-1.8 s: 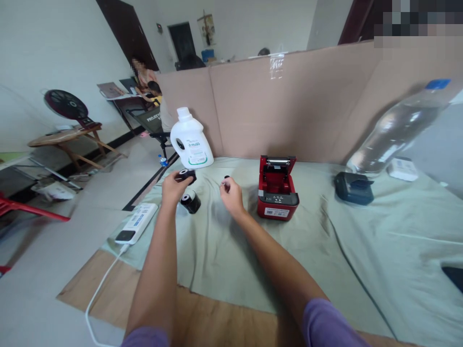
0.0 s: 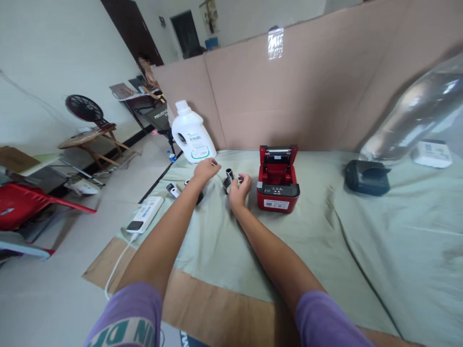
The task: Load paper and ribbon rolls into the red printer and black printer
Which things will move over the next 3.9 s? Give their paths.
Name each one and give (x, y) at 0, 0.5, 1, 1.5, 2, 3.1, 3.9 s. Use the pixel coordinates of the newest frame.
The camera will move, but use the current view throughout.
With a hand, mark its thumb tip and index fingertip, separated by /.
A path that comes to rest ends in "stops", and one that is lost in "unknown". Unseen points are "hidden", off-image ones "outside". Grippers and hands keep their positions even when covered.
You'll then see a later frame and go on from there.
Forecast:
thin black ribbon roll: (231, 176) (224, 170) (246, 162) (274, 164) (276, 175) hidden hidden
left hand: (218, 166)/(216, 164) (225, 167)/(225, 161) (239, 154)/(240, 157) (259, 156)/(266, 166) (273, 196)/(275, 182) (275, 185)/(277, 184) (263, 178)/(268, 161)
right hand: (236, 181)/(237, 176) (237, 176)/(236, 172) (256, 168)/(244, 155) (278, 158)/(274, 142) (280, 175)/(271, 173) (297, 148)/(295, 156) (294, 178)/(289, 165)

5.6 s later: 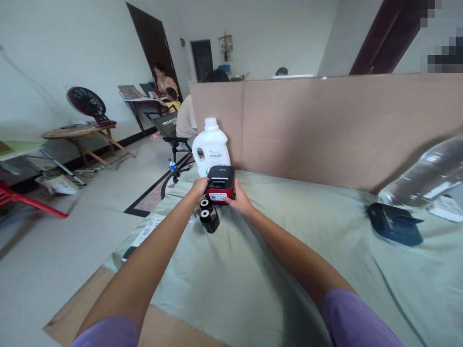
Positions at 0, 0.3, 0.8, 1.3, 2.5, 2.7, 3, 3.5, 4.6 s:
small black printer: (394, 224) (394, 224) (394, 224) (390, 221) (299, 235) stops
left hand: (212, 180)/(213, 180) (212, 175)/(213, 165) (357, 228)/(348, 210) (385, 236)/(372, 213) (281, 238)/(283, 220) (279, 241)/(284, 221) (277, 244)/(284, 221) (277, 242)/(284, 221) (280, 243)/(279, 218)
right hand: (220, 198)/(230, 174) (244, 208)/(249, 190) (416, 241)/(428, 229) (382, 235)/(401, 218) (296, 254)/(310, 230) (297, 254)/(309, 230) (298, 255)/(309, 230) (298, 255)/(309, 230) (313, 256)/(310, 230)

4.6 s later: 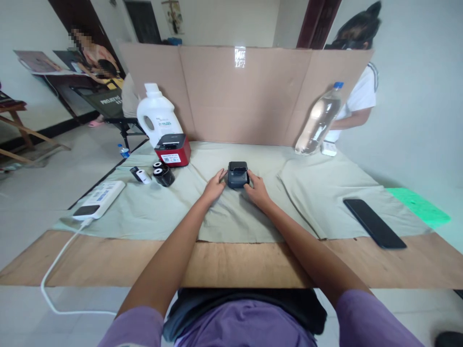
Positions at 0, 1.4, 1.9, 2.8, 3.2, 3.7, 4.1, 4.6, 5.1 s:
thick black roll with white core: (162, 175) (162, 175) (162, 175) (164, 178) (162, 178) (163, 171) (227, 158) (238, 167) (238, 168)
small black roll with white end: hidden (227, 148) (184, 170) stops
right hand: (246, 185)/(245, 170) (228, 149)/(228, 147) (184, 176)/(184, 172) (156, 176)/(157, 170) (153, 174)/(152, 176) (168, 172)/(161, 168) (231, 158)/(227, 155) (243, 166)/(234, 163) (242, 166)/(236, 162)

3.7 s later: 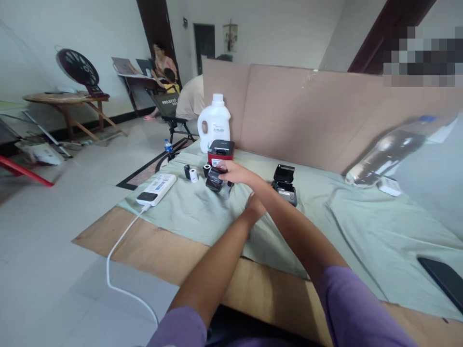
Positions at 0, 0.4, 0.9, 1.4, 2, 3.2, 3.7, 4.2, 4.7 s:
small black printer: (285, 189) (286, 192) (287, 195) (288, 194) (286, 192) (283, 197) (284, 198) (284, 197) (316, 181)
thick black roll with white core: (216, 176) (282, 178) (282, 186) (281, 187) hidden hidden hidden hidden hidden
right hand: (220, 179)/(214, 173) (288, 179)/(283, 174) (289, 186)/(278, 181) (287, 186)/(280, 181) (292, 174)/(289, 172) (283, 190)/(288, 188) unknown

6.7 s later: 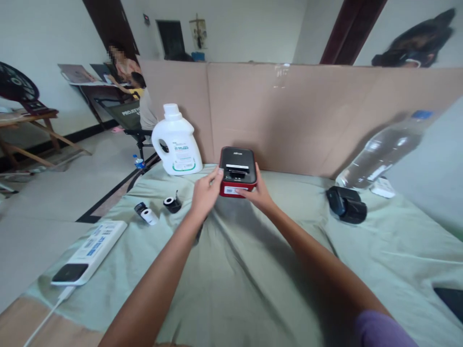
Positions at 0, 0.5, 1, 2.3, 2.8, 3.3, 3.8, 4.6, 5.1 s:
red printer with black lid: (238, 173) (267, 198) (267, 202) (265, 202) (266, 202) (267, 202) (269, 203) (268, 195) (267, 197)
thin black ribbon roll: hidden hidden hidden hidden hidden hidden hidden (183, 200) (189, 209)
left hand: (222, 173)/(225, 169) (254, 208)/(247, 194) (255, 210)/(249, 195) (254, 208)/(250, 203) (255, 210)/(251, 202) (256, 210)/(253, 202) (256, 210)/(253, 202) (256, 210)/(254, 197) (257, 210)/(254, 197)
right hand: (235, 191)/(253, 160) (266, 218)/(284, 186) (266, 219)/(285, 189) unknown

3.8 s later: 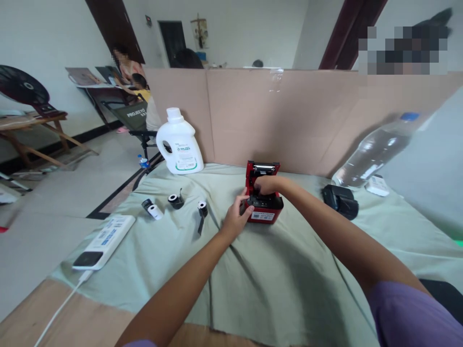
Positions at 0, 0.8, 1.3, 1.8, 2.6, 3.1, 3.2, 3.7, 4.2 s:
thin black ribbon roll: hidden (185, 197) (190, 206) stops
small black roll with white end: (203, 208) (203, 208) (203, 207) (240, 184) hidden hidden hidden hidden hidden
left hand: (252, 206)/(249, 199) (252, 206)/(251, 194) (253, 206)/(251, 194) (250, 207)/(248, 195) (261, 191)/(261, 194) (267, 192)/(266, 197) (262, 188)/(267, 188) (251, 192)/(248, 172) (250, 191)/(247, 173)
right hand: (262, 195)/(257, 197) (187, 201)/(183, 194) (202, 213)/(204, 208) (244, 187)/(241, 182) (282, 168)/(279, 166) (278, 191)/(276, 180) stops

